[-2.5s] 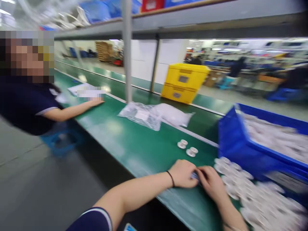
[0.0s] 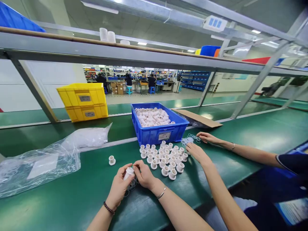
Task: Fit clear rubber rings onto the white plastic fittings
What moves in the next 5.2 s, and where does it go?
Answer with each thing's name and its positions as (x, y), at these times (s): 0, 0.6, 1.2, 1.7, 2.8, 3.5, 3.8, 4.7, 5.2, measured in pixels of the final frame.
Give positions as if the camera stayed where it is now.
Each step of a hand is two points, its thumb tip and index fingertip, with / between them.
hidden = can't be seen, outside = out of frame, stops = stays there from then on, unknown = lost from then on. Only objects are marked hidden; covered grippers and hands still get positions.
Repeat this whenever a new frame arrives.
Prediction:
white plastic fitting: (128, 173) (129, 171) (123, 168) (128, 174) (129, 174) (129, 176) (129, 177) (128, 173) (128, 171)
left hand: (134, 174)/(132, 166) (130, 170)/(132, 168) (123, 167)/(124, 164) (130, 177)/(132, 172) (133, 177)/(131, 172) (132, 176)/(132, 173) (131, 178)/(130, 175) (127, 172)/(128, 169) (126, 171)/(127, 169)

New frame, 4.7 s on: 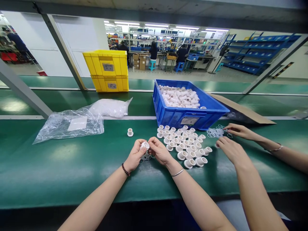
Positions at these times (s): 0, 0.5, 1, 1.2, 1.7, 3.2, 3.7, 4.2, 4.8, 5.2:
white plastic fitting: (145, 147) (144, 145) (144, 147) (143, 144) (164, 136) hidden hidden hidden hidden hidden
white plastic fitting: (130, 132) (130, 132) (130, 132) (130, 132) (130, 132) (130, 132) (130, 132) (130, 132) (132, 135) (146, 143)
left hand: (146, 147)/(146, 143) (145, 145)/(145, 144) (143, 143)/(144, 140) (142, 142)/(141, 141) (137, 139)/(135, 134) unknown
right hand: (149, 143)/(149, 144) (149, 146)/(147, 145) (148, 145)/(148, 141) (147, 147)/(149, 142) (161, 137)/(164, 129) (146, 149)/(145, 149) (146, 149)/(145, 149) (148, 146)/(147, 150) (147, 145)/(147, 146) (152, 142)/(151, 142)

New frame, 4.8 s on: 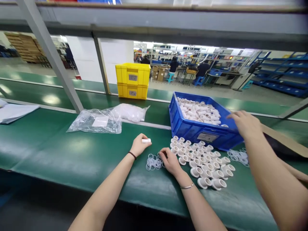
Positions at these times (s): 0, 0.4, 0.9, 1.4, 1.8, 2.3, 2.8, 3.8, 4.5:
white plastic fitting: (146, 141) (160, 151) (159, 153) (158, 152) (159, 155) (161, 158) (160, 153) stops
left hand: (151, 144)/(148, 141) (161, 149)/(161, 151) (163, 155)/(162, 152) (163, 155)/(160, 150) (164, 156)/(163, 153) (164, 162)/(164, 157) (164, 154)/(163, 150) (160, 148)/(161, 149) (160, 148)/(162, 149)
right hand: (161, 153)/(161, 154) (166, 151)/(165, 151) (164, 152)/(163, 152) (166, 151)/(165, 152) (165, 152)/(163, 151) (164, 150)/(164, 150) (166, 148)/(164, 149) (163, 153)/(163, 152) (164, 153)/(164, 152)

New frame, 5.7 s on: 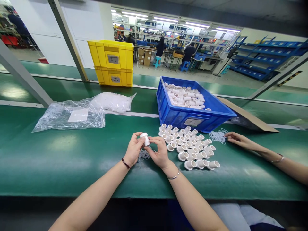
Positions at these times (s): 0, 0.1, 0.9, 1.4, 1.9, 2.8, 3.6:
white plastic fitting: (145, 139) (146, 139) (167, 143) hidden hidden hidden hidden
left hand: (145, 137)/(143, 135) (145, 137)/(144, 135) (138, 135)/(136, 132) (140, 136)/(139, 134) (135, 134)/(132, 125) (135, 137)/(133, 130) (136, 132)/(135, 126)
right hand: (147, 147)/(150, 142) (149, 147)/(151, 142) (165, 144)/(165, 144) (165, 144)/(167, 146) (149, 149)/(149, 135) (147, 135)/(144, 130) (167, 99)/(170, 93)

